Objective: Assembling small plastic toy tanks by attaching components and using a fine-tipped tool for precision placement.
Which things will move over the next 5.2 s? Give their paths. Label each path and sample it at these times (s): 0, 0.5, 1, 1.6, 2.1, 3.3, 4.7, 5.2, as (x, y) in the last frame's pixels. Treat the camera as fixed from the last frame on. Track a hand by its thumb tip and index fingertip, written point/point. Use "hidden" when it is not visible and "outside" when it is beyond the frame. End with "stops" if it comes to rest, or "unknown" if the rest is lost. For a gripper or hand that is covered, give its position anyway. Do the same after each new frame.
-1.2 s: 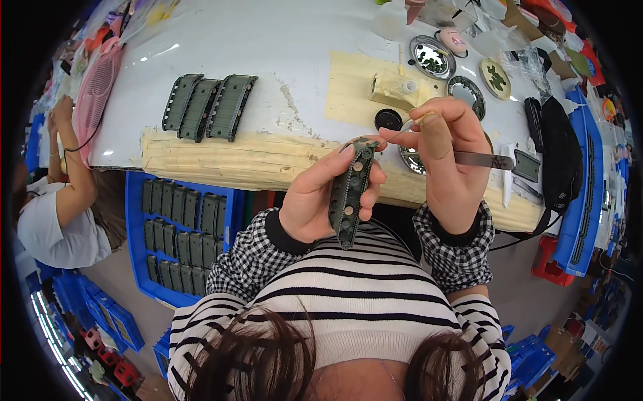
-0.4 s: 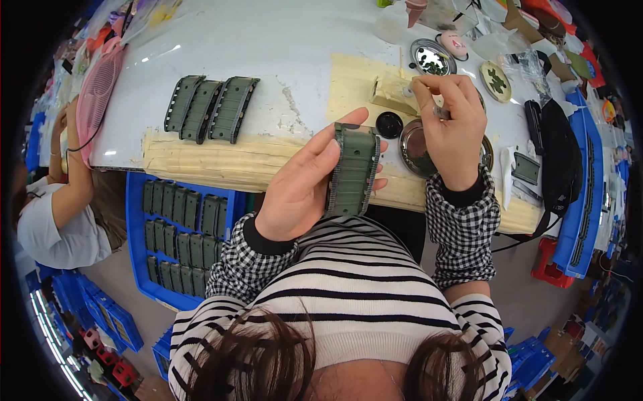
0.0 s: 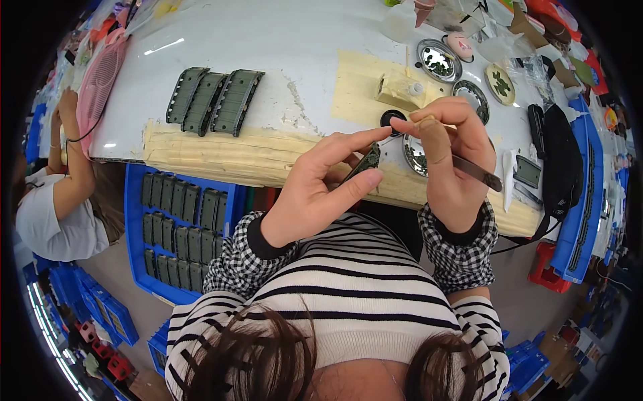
green toy tank hull: (364, 164) (362, 168) (368, 165) (362, 166) (139, 108) hidden hidden hidden
green toy tank hull: (236, 101) (236, 101) (236, 101) (236, 101) (236, 101) (236, 101) (236, 101) (225, 92)
metal tweezers: (466, 166) (459, 167) (447, 113) (466, 157) (478, 198) (430, 241) (390, 244) (393, 253)
thin glue applicator: (396, 132) (388, 139) (417, 85) (413, 79) hidden hidden hidden hidden
left hand: (371, 178)/(379, 132) (373, 178)/(380, 133) (351, 166)/(371, 123) (336, 153)/(370, 123) (158, 98)/(145, 90) (213, 108)/(191, 82) (179, 175)/(175, 169) (234, 108)/(197, 74)
right hand: (421, 123)/(417, 114) (409, 127)/(406, 121) (431, 92)/(433, 78) (395, 164)/(400, 133) (456, 163)/(451, 146) (404, 215)/(401, 206) (362, 225)/(356, 218) (368, 235)/(363, 229)

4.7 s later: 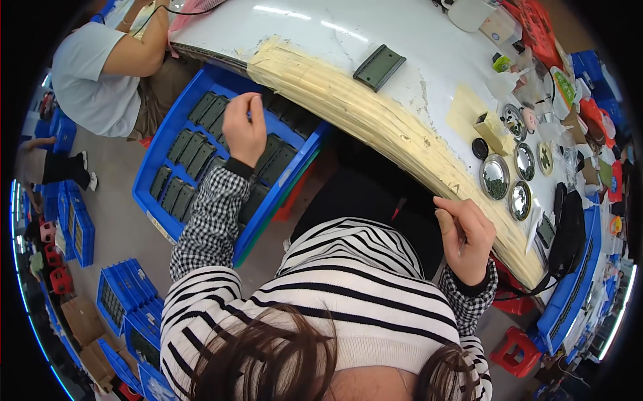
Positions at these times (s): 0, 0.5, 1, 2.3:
green toy tank hull: (379, 67) (380, 54) (234, 79) hidden
metal tweezers: (460, 233) (459, 242) (411, 237) (319, 169)
blue plastic tray of tank hulls: (229, 155) (229, 155) (229, 155) (210, 194)
left hand: (263, 102)/(259, 97) (380, 69)/(375, 26) (235, 86)/(231, 79) (145, 255)/(144, 255)
right hand: (440, 211)/(441, 201) (440, 222)/(442, 213) (389, 223)/(388, 212) (293, 151)/(300, 159)

